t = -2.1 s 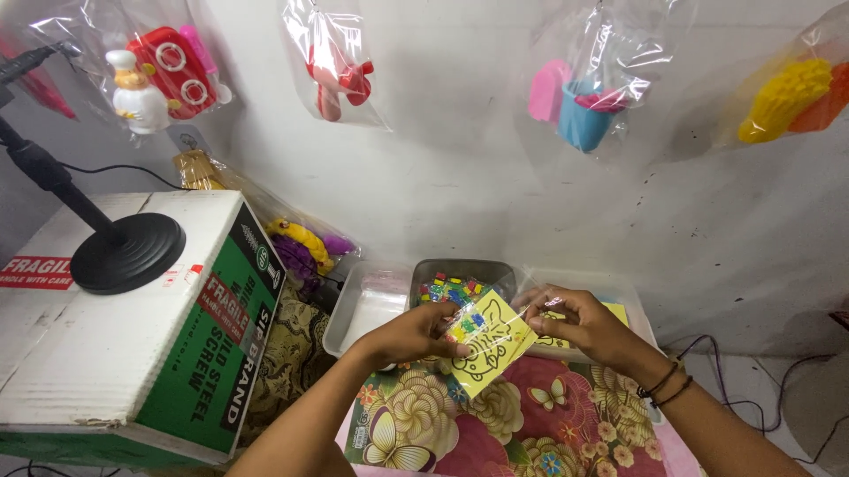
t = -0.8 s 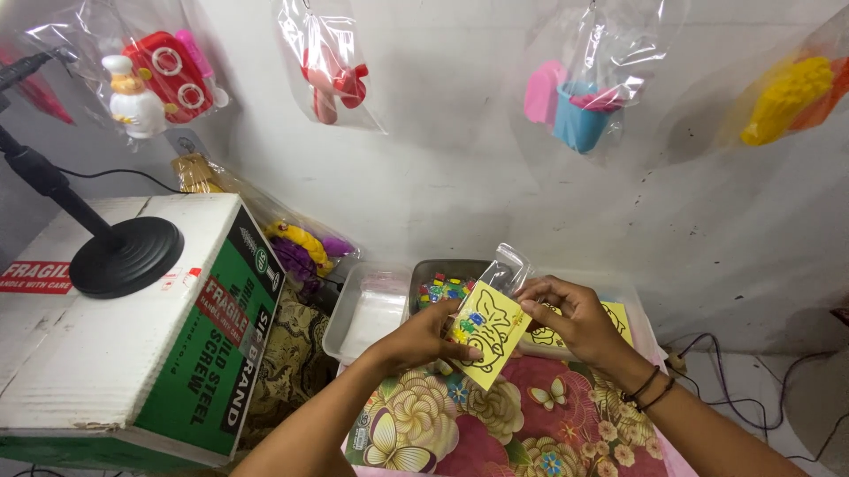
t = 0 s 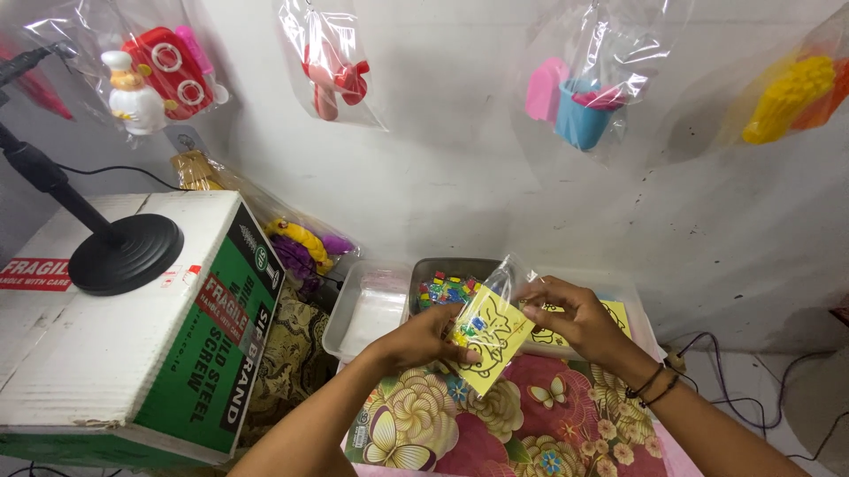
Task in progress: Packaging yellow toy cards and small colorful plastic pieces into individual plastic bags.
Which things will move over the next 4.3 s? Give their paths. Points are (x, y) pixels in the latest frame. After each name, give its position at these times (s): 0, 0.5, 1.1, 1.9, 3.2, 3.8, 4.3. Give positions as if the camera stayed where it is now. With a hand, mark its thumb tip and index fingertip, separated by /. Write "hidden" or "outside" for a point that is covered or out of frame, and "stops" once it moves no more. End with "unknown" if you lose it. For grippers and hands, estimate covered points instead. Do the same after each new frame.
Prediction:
clear bag with yellow fish card and colorful pieces: (490, 337) (489, 303) (496, 309) (500, 330) (490, 320) (481, 314) (483, 321)
left hand: (475, 359)/(478, 327) (487, 325)/(477, 296) (495, 334)/(483, 299) (477, 299)/(476, 285) (494, 332)/(471, 256) (491, 323)/(466, 265) (501, 330)/(476, 270)
right hand: (530, 309)/(519, 294) (533, 307)/(548, 242) (524, 310)/(542, 246) (529, 316)/(539, 250) (519, 309)/(529, 250) (501, 336)/(530, 239) (511, 315)/(535, 240)

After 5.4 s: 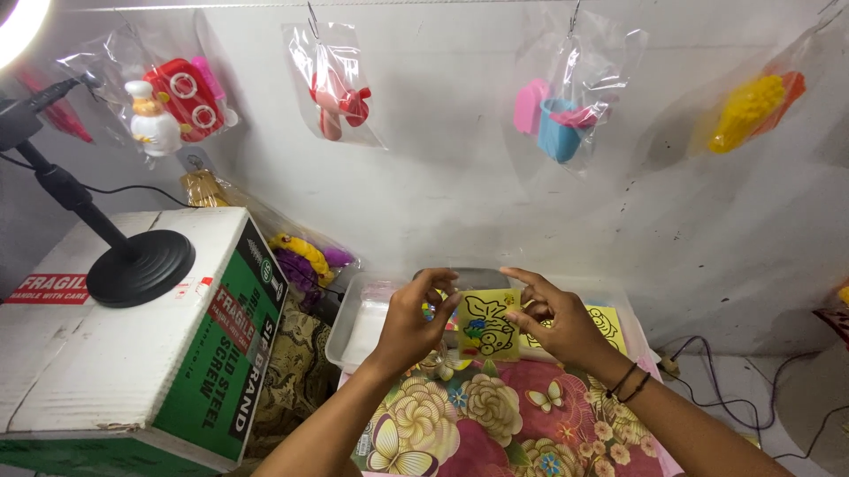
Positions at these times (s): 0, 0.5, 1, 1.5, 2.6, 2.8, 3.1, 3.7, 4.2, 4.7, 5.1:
clear bag with yellow fish card and colorful pieces: (488, 325) (489, 322) (487, 318) (489, 328) (489, 325) (491, 326) (522, 318) (610, 318) (751, 397) outside outside
left hand: (459, 296)/(457, 279) (454, 294)/(458, 280) (456, 294)/(451, 304) (461, 314)/(465, 280) (454, 306)/(461, 267) (455, 308)/(463, 271) (439, 311)/(439, 271) (419, 358)/(426, 340) (396, 352)/(409, 338) (359, 340)/(373, 334) (352, 336)/(363, 328)
right hand: (515, 316)/(508, 270) (514, 316)/(507, 279) (518, 311)/(512, 308) (514, 313)/(509, 281) (511, 311)/(509, 293) (513, 310)/(516, 308) (541, 304)/(546, 300) (633, 296)/(626, 287) (770, 383)/(773, 365) outside outside

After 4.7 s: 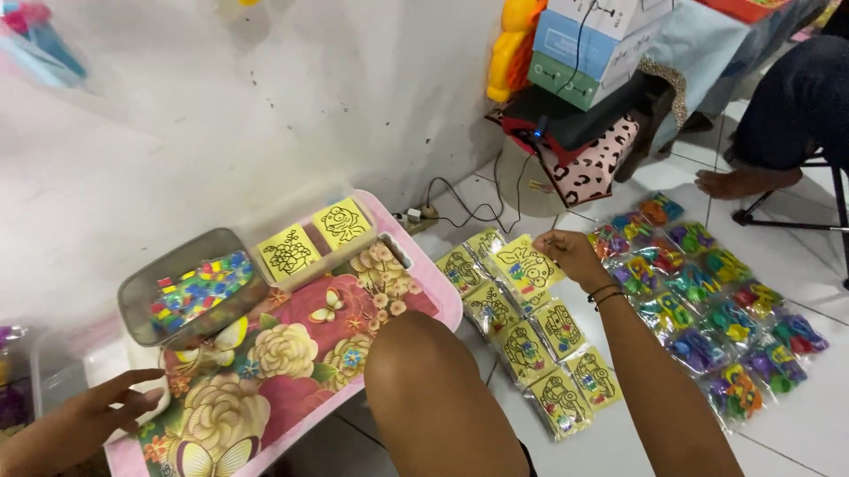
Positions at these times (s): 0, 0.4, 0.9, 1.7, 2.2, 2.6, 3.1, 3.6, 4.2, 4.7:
clear bag with yellow fish card and colorful pieces: (525, 269) (548, 316) (597, 359) (586, 354) (579, 353) (597, 373) hidden hidden hidden hidden
small clear plastic bag: hidden hidden hidden hidden hidden hidden hidden hidden (160, 366) (171, 338)
left hand: (140, 403)/(160, 381) (131, 404)/(146, 385) (126, 398)/(135, 388) (150, 392)/(164, 381) (147, 390)/(163, 381) (144, 403)/(177, 390) (183, 378)/(190, 368) (183, 380)/(190, 370) (193, 376)/(185, 381) (136, 333)/(120, 347)
right hand: (537, 247)/(534, 247) (557, 296)/(554, 294) (615, 346)/(612, 340) (582, 367)/(588, 338) (571, 357)/(579, 355) (595, 313)/(594, 312) (375, 246)/(362, 229) (357, 348)/(357, 342) (362, 339)/(363, 332) (288, 345)/(298, 323)

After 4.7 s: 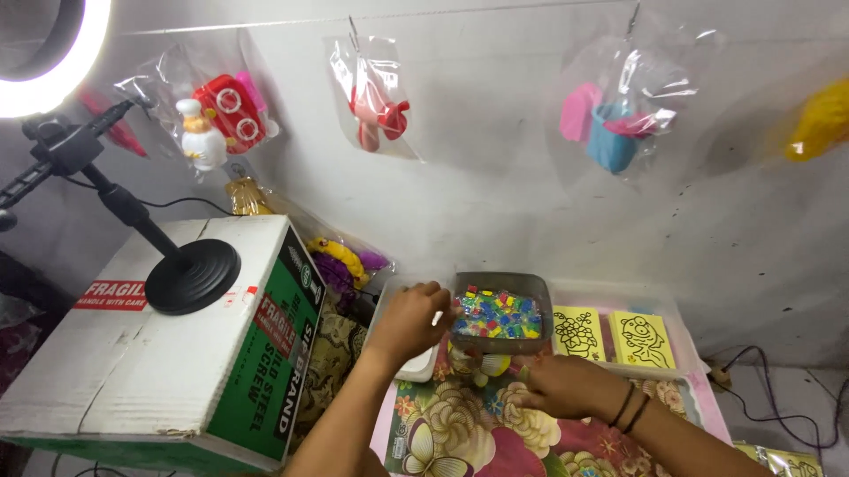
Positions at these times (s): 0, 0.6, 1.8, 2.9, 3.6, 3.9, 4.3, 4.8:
small clear plastic bag: (471, 334) (545, 345) (526, 336) (531, 339) (527, 348) (527, 349) (528, 340) (519, 348)
left hand: (457, 315)/(442, 315) (564, 413)/(557, 387) (523, 348)/(518, 353) (509, 344)/(502, 346) (510, 332)/(494, 349) stops
right hand: (523, 400)/(536, 388) (569, 329)/(564, 336) (557, 327)/(560, 312) (555, 345)/(545, 353) (563, 333)/(547, 347) (558, 335)/(539, 338) (560, 325)/(547, 340) (560, 355)/(530, 348)

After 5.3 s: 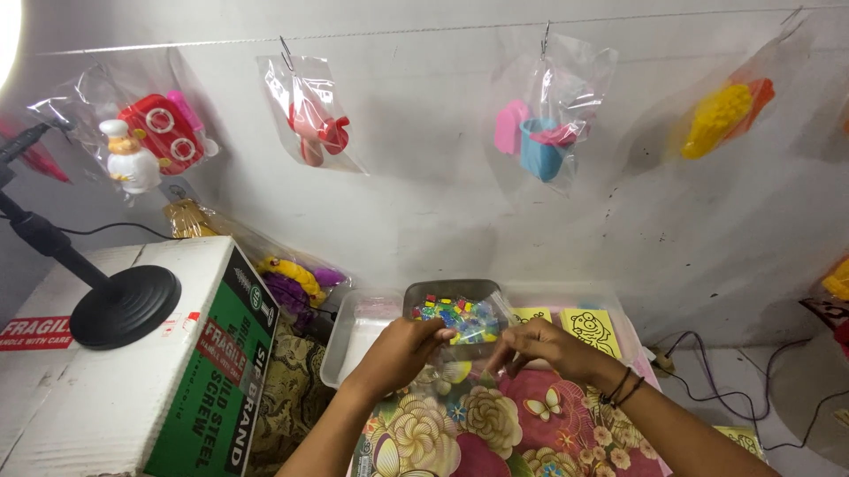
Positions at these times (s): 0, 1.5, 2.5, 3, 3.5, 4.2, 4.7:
small clear plastic bag: (467, 344) (470, 347) (470, 347) (463, 342) (468, 343) (463, 328) (455, 329)
yellow card with fish drawing: (589, 331) (589, 331) (589, 331) (569, 325) (542, 317) (544, 276) (519, 290)
left hand: (452, 334)/(438, 351) (445, 340)/(430, 353) (442, 338)/(432, 348) (442, 337)/(426, 352) (441, 338)/(427, 353) (438, 328)/(428, 344) (435, 317)/(423, 335)
right hand: (506, 337)/(495, 368) (581, 346)/(579, 339) (593, 337)/(580, 309) (601, 296)/(590, 289) (563, 316)/(549, 299) (560, 296)/(564, 275) (543, 307)/(542, 281)

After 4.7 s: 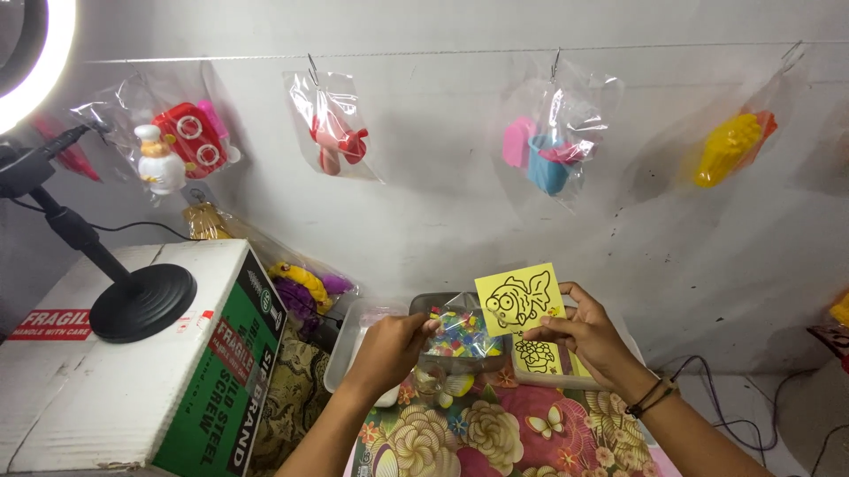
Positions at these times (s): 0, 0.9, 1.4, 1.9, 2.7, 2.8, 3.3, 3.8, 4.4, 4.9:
small clear plastic bag: (458, 338) (458, 346) (462, 345) (469, 351) (471, 356) (470, 356) (471, 364) (477, 360) (470, 353) (468, 349)
yellow card with fish drawing: (520, 299) (512, 313) (508, 318) (492, 326) (470, 361) (468, 363) (469, 368) (474, 365) (465, 357) (466, 352)
left hand: (438, 325)/(426, 342) (444, 328)/(429, 347) (446, 330)/(438, 345) (449, 327)/(453, 341) (462, 353)/(462, 345) (465, 354)/(464, 348) (465, 349)/(465, 345) (463, 348)/(466, 322) (440, 356)/(451, 324) (438, 351)/(443, 337)
right hand: (545, 321)/(545, 296) (540, 325)/(537, 310) (539, 326)/(532, 309) (524, 323)/(519, 299) (511, 345)/(501, 335) (508, 356)/(499, 340) (512, 360)/(494, 338) (518, 349)/(503, 329) (527, 318)/(526, 341) (527, 322)/(504, 317)

